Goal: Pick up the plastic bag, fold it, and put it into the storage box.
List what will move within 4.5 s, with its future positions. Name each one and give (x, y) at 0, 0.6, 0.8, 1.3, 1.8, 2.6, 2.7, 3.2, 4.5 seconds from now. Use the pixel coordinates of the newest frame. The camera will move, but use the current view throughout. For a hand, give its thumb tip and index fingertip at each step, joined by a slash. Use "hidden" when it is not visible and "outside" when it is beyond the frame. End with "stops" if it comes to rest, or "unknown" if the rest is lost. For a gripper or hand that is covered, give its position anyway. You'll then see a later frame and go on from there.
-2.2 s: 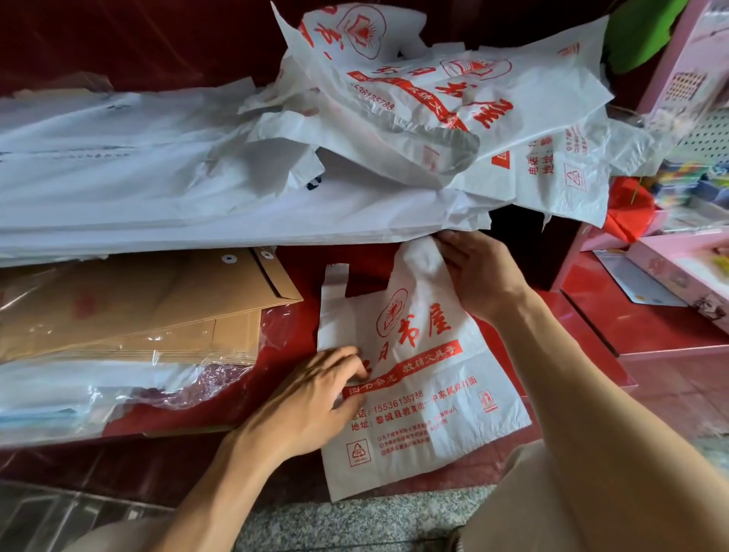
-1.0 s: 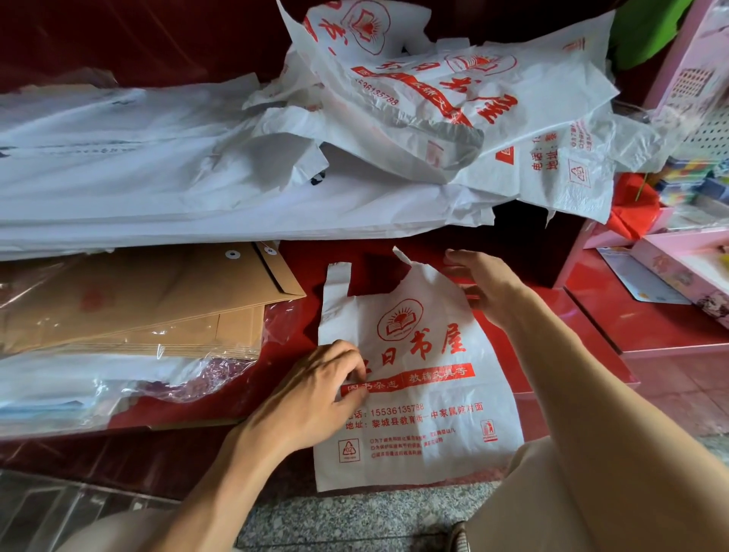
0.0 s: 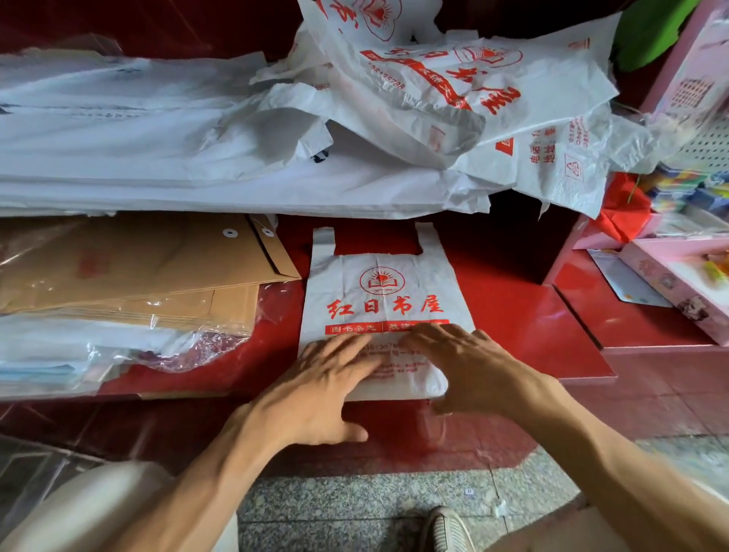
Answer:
white plastic bag with red print: (384, 313) (397, 311) (394, 312) (397, 313) (400, 333) (426, 337) (421, 341) (405, 318) (382, 315)
left hand: (375, 414)/(385, 343) (329, 331)/(309, 348) (317, 336)/(304, 345) (388, 399)/(377, 317) (352, 359)/(347, 331) (384, 398)/(384, 336) (375, 394)/(381, 327) (334, 320)/(324, 330) (360, 351)/(348, 321)
right hand: (431, 400)/(399, 338) (466, 307)/(490, 328) (455, 310)/(478, 326) (402, 395)/(407, 315) (471, 340)/(485, 348) (501, 338)/(499, 291) (479, 348)/(484, 284) (490, 330)/(502, 336) (463, 306)/(476, 269)

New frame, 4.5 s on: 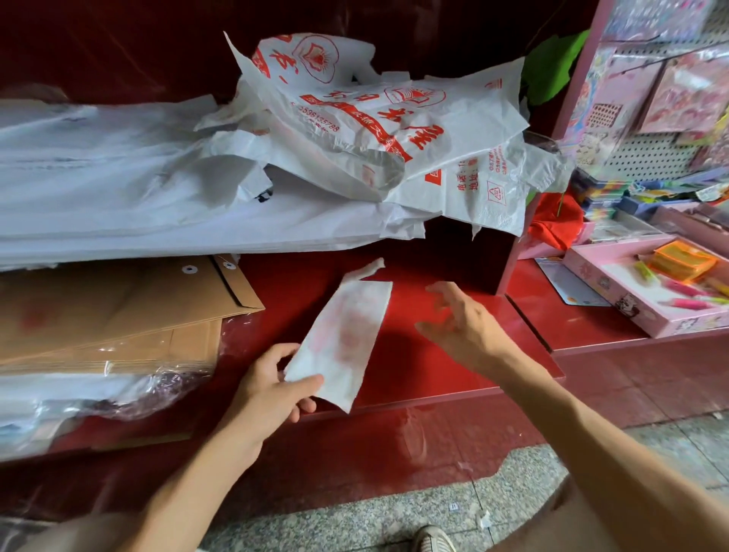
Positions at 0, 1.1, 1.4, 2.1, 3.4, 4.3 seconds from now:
white plastic bag with red print: (342, 339) (344, 344) (348, 368) (345, 374) outside outside
left hand: (323, 377)/(310, 348) (353, 420)/(343, 362) (334, 373)/(313, 386) (329, 374)/(321, 352) outside outside
right hand: (419, 322)/(428, 287) (377, 405)/(362, 356) (377, 374)/(370, 352) (368, 366)/(373, 350) outside outside

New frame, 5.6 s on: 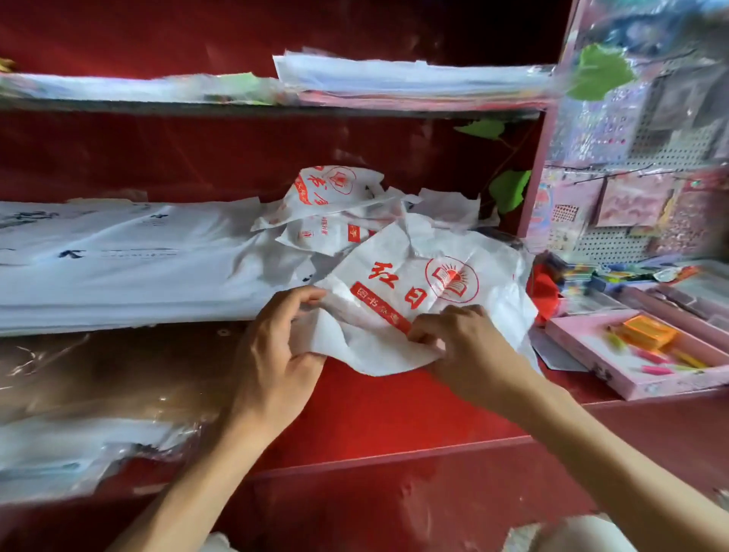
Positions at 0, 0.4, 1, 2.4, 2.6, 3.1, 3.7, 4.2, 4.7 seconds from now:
white plastic bag with red print: (404, 290) (407, 383) (394, 376) (358, 390) (360, 393) (355, 382) (372, 382) (381, 381) (378, 427)
white plastic bag with red print: (513, 319) (498, 408) (422, 413) (426, 370) stops
left hand: (325, 332)/(326, 294) (308, 421)/(324, 427) (347, 415)/(354, 390) (346, 450)/(335, 432) (337, 432)/(325, 415) (319, 415)/(318, 399) (311, 408)/(300, 404) (316, 395)/(325, 382) (318, 435)/(322, 442)
right hand: (433, 360)/(412, 349) (431, 437)/(410, 437) (425, 426)/(396, 395) (406, 426)/(399, 393) (434, 420)/(434, 410) (417, 390)/(419, 386) (424, 398)/(410, 372) (448, 378)/(432, 359) (439, 366)/(437, 370)

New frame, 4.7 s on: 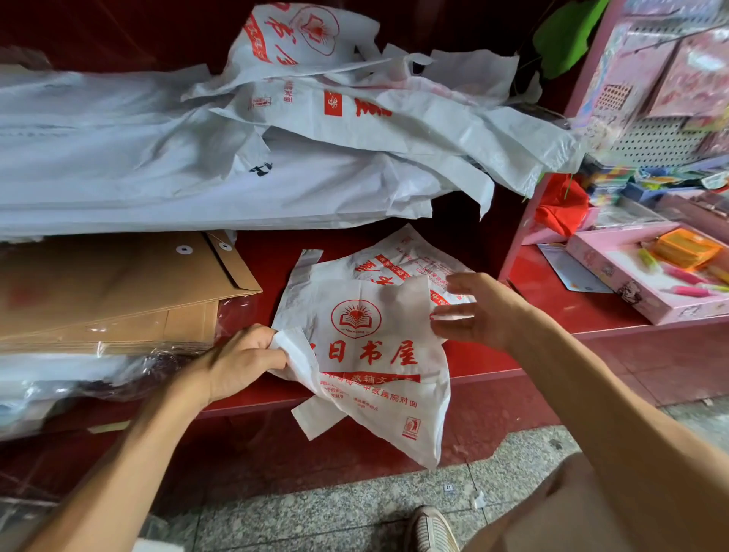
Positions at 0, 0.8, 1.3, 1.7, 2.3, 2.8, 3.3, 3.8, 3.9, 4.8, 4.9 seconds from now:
white plastic bag with red print: (367, 353) (356, 321) (342, 319) (345, 308) (338, 310) (341, 305) (348, 297) (350, 312) (346, 313) (347, 298) (348, 295)
left hand: (293, 368)/(300, 373) (280, 343)/(285, 318) (284, 387)/(274, 389) (290, 324)/(276, 337) (288, 347)/(331, 314) (295, 344)/(312, 306) (281, 314)/(278, 294) (327, 333)/(325, 296) (344, 343)/(339, 306) (271, 294)/(275, 300) (268, 298)/(270, 307)
right hand: (441, 287)/(437, 290) (429, 281)/(428, 244) (419, 370)/(385, 338) (428, 306)/(442, 324) (381, 316)/(381, 285) (402, 331)/(388, 299) (408, 301)/(410, 281) (382, 317)/(382, 278) (362, 337)/(362, 296) (417, 295)/(417, 286) (418, 276)/(420, 278)

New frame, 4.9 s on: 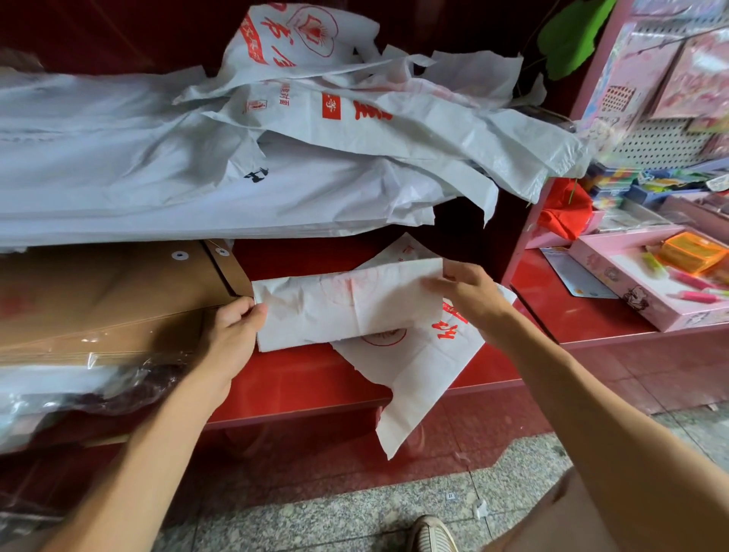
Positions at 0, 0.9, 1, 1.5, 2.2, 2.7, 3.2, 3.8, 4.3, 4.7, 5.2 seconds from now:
white plastic bag with red print: (347, 303) (352, 311) (350, 298) (357, 324) (344, 311) (346, 314) (342, 320) (338, 313) (341, 318) (343, 319) (349, 339)
left hand: (265, 305)/(267, 315) (278, 323)/(281, 320) (276, 305)/(280, 308) (294, 336)/(297, 312) (344, 346)/(334, 351) (327, 341)/(316, 315) (337, 362)/(330, 321) (322, 334)/(319, 338) (354, 360)/(339, 320) (334, 359)/(335, 312) (335, 332)/(325, 317)
right hand: (420, 282)/(422, 285) (416, 293)/(411, 290) (425, 257)/(420, 271) (434, 289)/(442, 268) (374, 358)/(361, 335) (382, 319)/(381, 322) (371, 352)/(357, 316) (368, 323)/(364, 302) (377, 319)/(370, 313) (375, 330)/(365, 321) (367, 312)/(382, 324)

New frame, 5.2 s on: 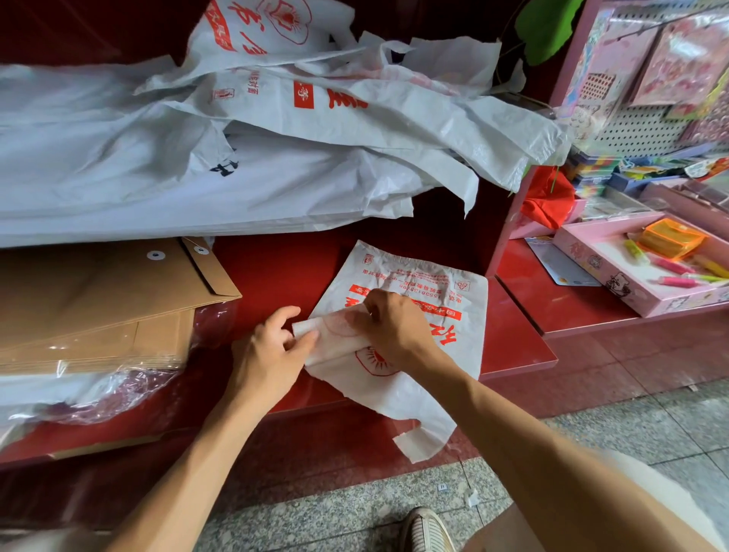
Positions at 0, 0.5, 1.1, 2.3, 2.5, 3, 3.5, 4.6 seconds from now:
white plastic bag with red print: (333, 336) (329, 337) (168, 342) outside outside outside outside hidden
white plastic bag with red print: (404, 336) (404, 336) (404, 336) (404, 336) (404, 336) (404, 336) (404, 336) (384, 338)
left hand: (318, 329)/(308, 314) (309, 333)/(297, 337) (144, 353)/(140, 362) outside outside outside outside (321, 353)/(305, 352)
right hand: (350, 308)/(367, 320) (377, 323)/(388, 315) (171, 324)/(191, 334) outside outside outside outside (376, 342)/(359, 314)

